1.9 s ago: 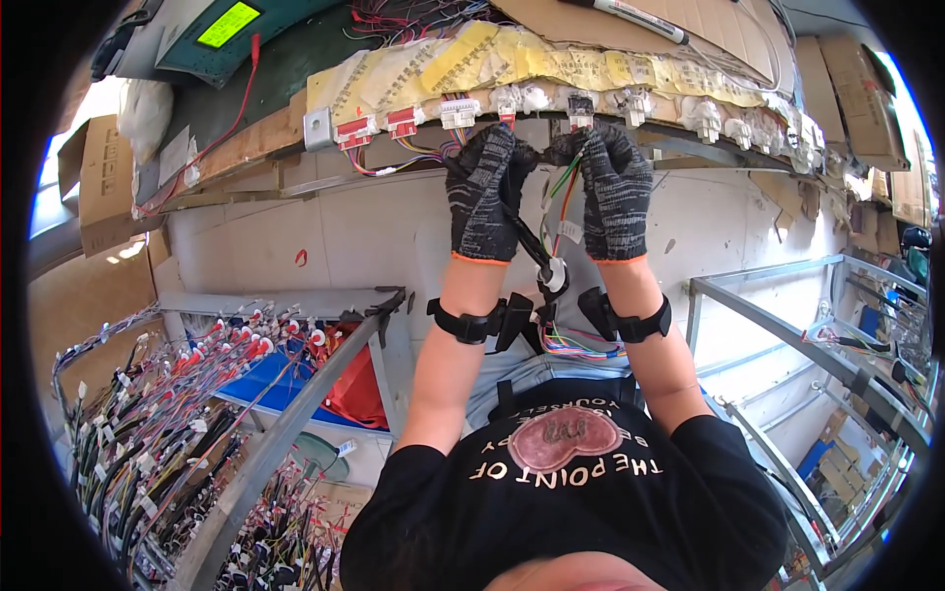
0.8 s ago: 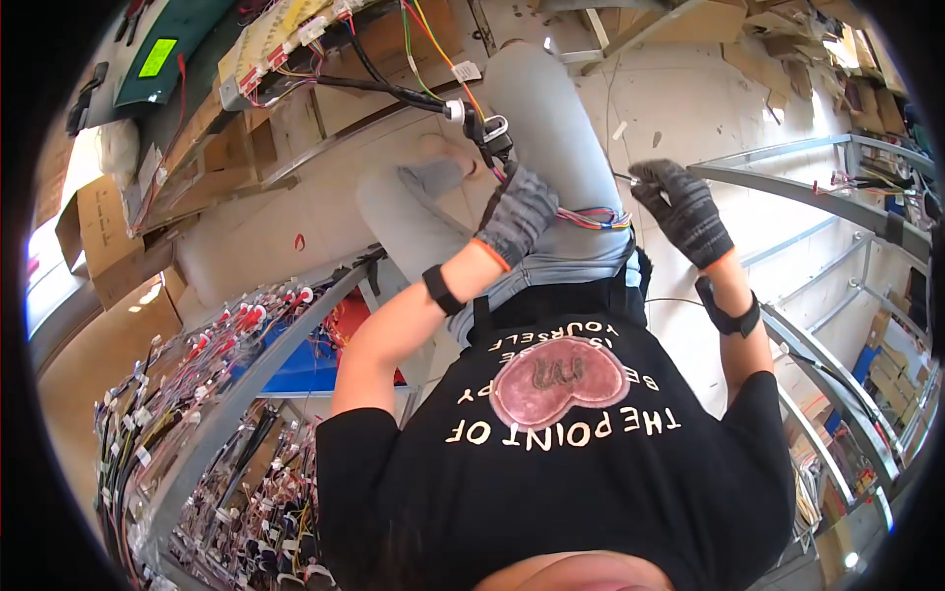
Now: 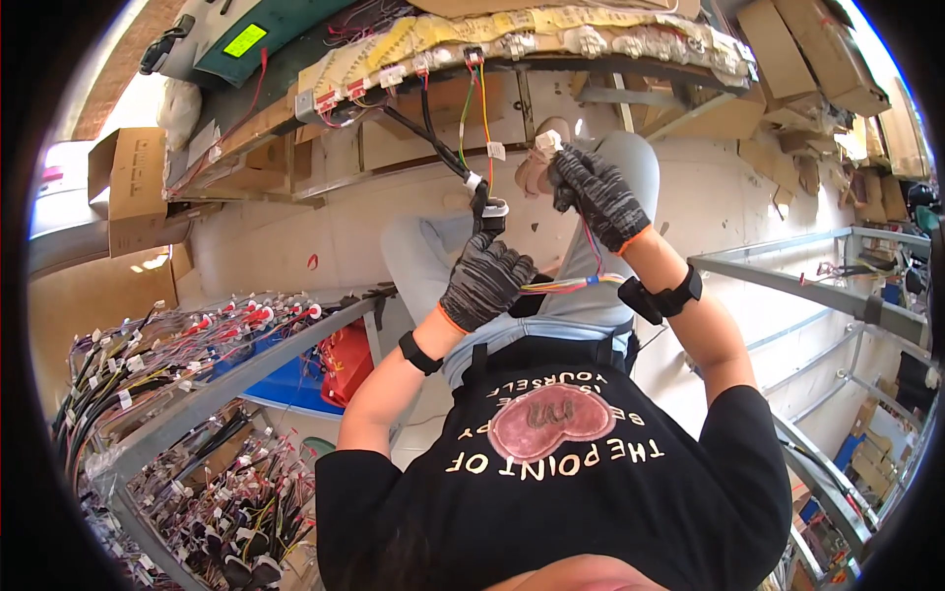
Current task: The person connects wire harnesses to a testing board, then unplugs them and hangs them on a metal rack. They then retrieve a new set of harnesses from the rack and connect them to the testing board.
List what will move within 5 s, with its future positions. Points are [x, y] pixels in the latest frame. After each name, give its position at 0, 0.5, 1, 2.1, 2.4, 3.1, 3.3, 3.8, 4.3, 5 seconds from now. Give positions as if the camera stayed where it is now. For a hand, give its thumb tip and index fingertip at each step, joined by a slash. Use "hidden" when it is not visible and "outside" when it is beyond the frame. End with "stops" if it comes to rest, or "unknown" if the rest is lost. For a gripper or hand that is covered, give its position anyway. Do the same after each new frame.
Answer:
multicolored wire harness: [520, 281] [526, 195] [527, 193] [520, 207] [527, 190] [573, 144] [583, 139] [590, 139] [585, 146] [605, 139]
left hand: [524, 275]/[523, 263] [597, 279]/[619, 272] [622, 260]/[632, 212] [593, 203]/[589, 214] [582, 200]/[586, 193] [582, 129]/[599, 124] [587, 118]/[604, 112] [576, 76]/[607, 109] [578, 67]/[612, 98] [610, 96]/[589, 61]
right hand: [560, 160]/[547, 160] [532, 86]/[519, 86] [529, 83]/[521, 84] [549, 279]/[546, 264] [641, 182]/[645, 184] [622, 94]/[639, 86] [629, 95]/[638, 84] [621, 77]/[636, 73] [682, 142]/[649, 126] [666, 182]/[655, 174]

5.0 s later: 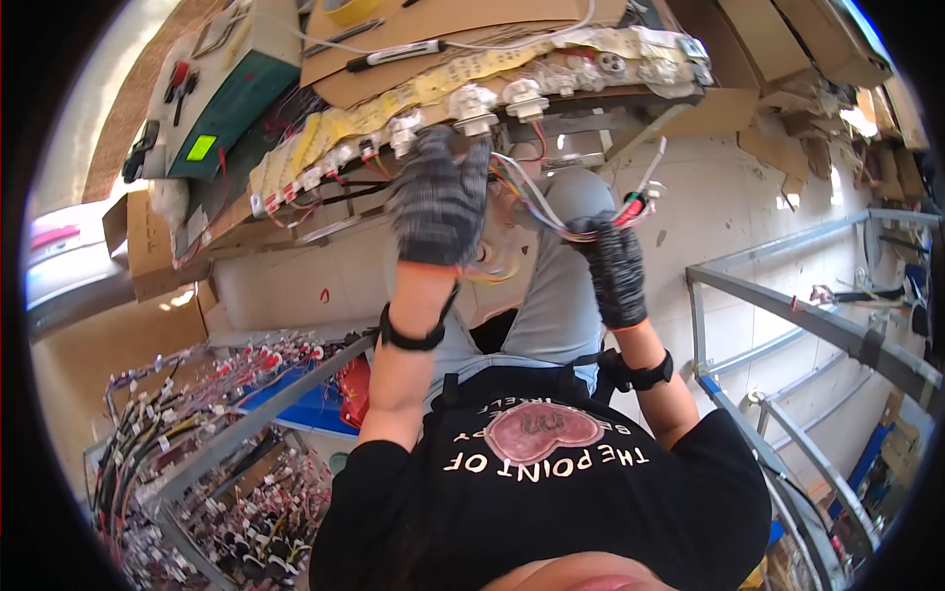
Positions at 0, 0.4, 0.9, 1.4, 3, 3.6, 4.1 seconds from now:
multicolored wire harness: [509, 207] [469, 216] [468, 208] [462, 199] [526, 228] [518, 210] [530, 191]
left hand: [496, 167]/[465, 134] [566, 239]/[551, 220] [583, 216]/[590, 197] [584, 176]/[582, 166] [647, 280]/[647, 273] [610, 252]/[611, 247] [616, 238]/[619, 208]
right hand: [600, 231]/[588, 223] [599, 246]/[603, 235] [560, 161]/[575, 138] [571, 112]/[583, 107] [715, 247]/[672, 240] [711, 146]/[696, 137] [703, 106]/[696, 105]

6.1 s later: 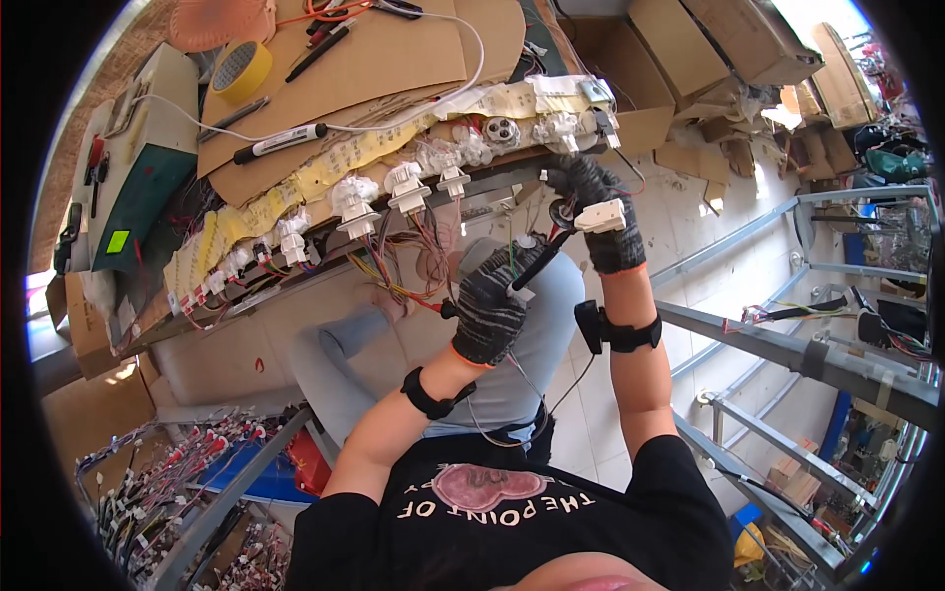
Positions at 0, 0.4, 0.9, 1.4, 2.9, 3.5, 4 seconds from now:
multicolored wire harness: [421, 273] [419, 272] [415, 271] [412, 260] [391, 285] [391, 288] [406, 291]
left hand: [519, 276]/[537, 240] [525, 269]/[531, 234] [508, 267]/[477, 227] [433, 271]/[440, 249] [525, 287]/[515, 233] [522, 287]/[525, 235] [547, 287]/[541, 228]
right hand: [568, 158]/[555, 158] [551, 167]/[541, 153] [561, 148]/[551, 160] [558, 144]/[551, 155] [484, 192]/[488, 204] [536, 167]/[550, 130] [541, 146]/[535, 109]

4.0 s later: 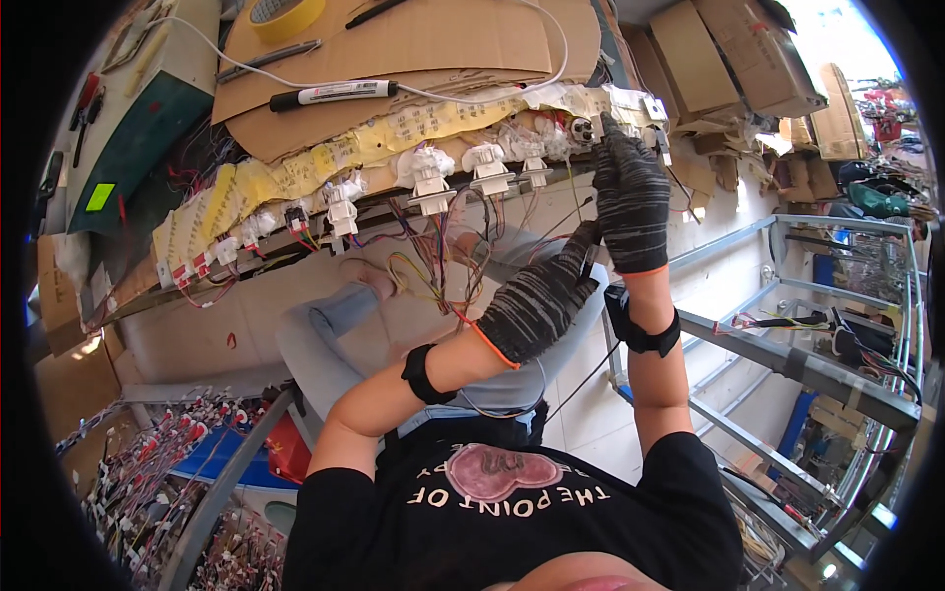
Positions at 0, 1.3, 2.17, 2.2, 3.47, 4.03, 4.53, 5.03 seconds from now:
multicolored wire harness: [450, 278] [436, 275] [437, 268] [439, 267] [447, 245] [447, 245] [447, 245] [439, 269]
black and white marker pen: [334, 95] [334, 95] [334, 95] [334, 95] [334, 95] [395, 126] [391, 157] [359, 160]
left hand: [594, 284]/[590, 229] [314, 280]/[310, 268] [291, 234]/[284, 235] [290, 235]/[283, 236] [301, 140]/[314, 122] [326, 384]/[323, 358] [307, 335]/[297, 309] [291, 226]/[283, 198]
right hand: [605, 155]/[606, 120] [604, 129]/[610, 93] [595, 136]/[605, 94] [595, 136]/[604, 96] [424, 362]/[408, 327] [324, 182]/[310, 165] [310, 187]/[328, 190] [335, 232]/[342, 222]

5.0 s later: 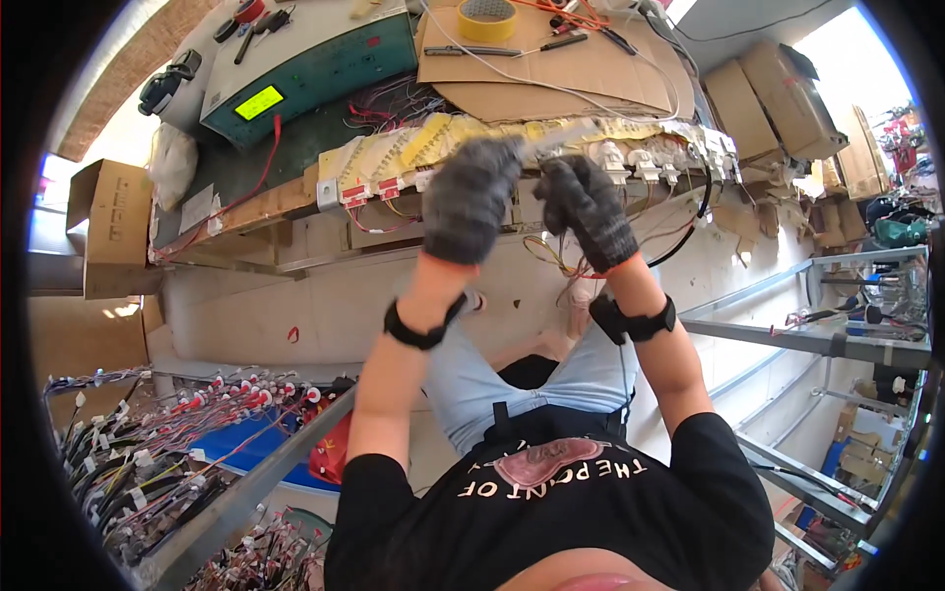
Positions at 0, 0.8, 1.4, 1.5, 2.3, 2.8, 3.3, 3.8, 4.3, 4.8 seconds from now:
multicolored wire harness: [569, 254] [539, 269] [577, 344] [563, 342] [561, 342] [597, 342] [703, 387] hidden hidden hidden
black and white marker pen: [554, 139] [527, 107] stops
left hand: [513, 164]/[511, 142] [519, 307]/[521, 278] [454, 367]/[455, 366] [454, 373]/[439, 365] [534, 399]/[533, 391] [563, 371]/[567, 354] [809, 457]/[795, 447] unknown
right hand: [548, 177]/[544, 176] [521, 295]/[514, 278] [738, 137]/[737, 128] [787, 172]/[778, 147] [721, 192]/[730, 181] [682, 177]/[690, 160] [699, 495]/[702, 470] unknown

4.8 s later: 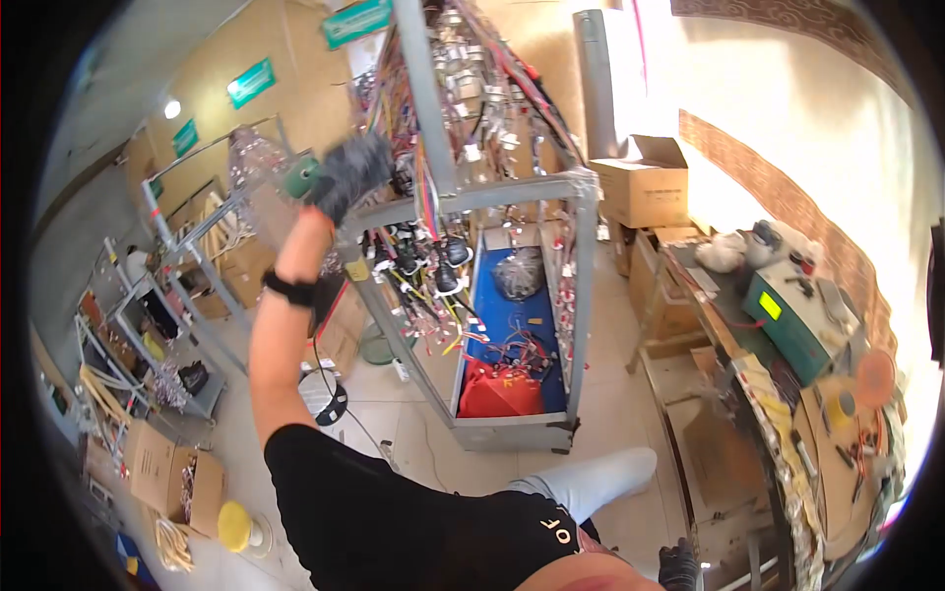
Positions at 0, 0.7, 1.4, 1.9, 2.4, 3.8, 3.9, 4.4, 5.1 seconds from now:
multicolored wire harness: hidden [406, 75] [639, 513] [586, 577] [569, 520] [636, 420] [637, 420] [641, 427] [657, 439]
left hand: [382, 151]/[394, 146] outside [591, 509]/[606, 498] [586, 485]/[582, 476] [599, 438]/[598, 437] [630, 425]/[630, 429] [630, 424]/[630, 428] [641, 434]/[642, 438] [663, 443]/[657, 451]
right hand: [660, 553]/[676, 544] [666, 524]/[682, 515] [732, 535]/[729, 534] unknown

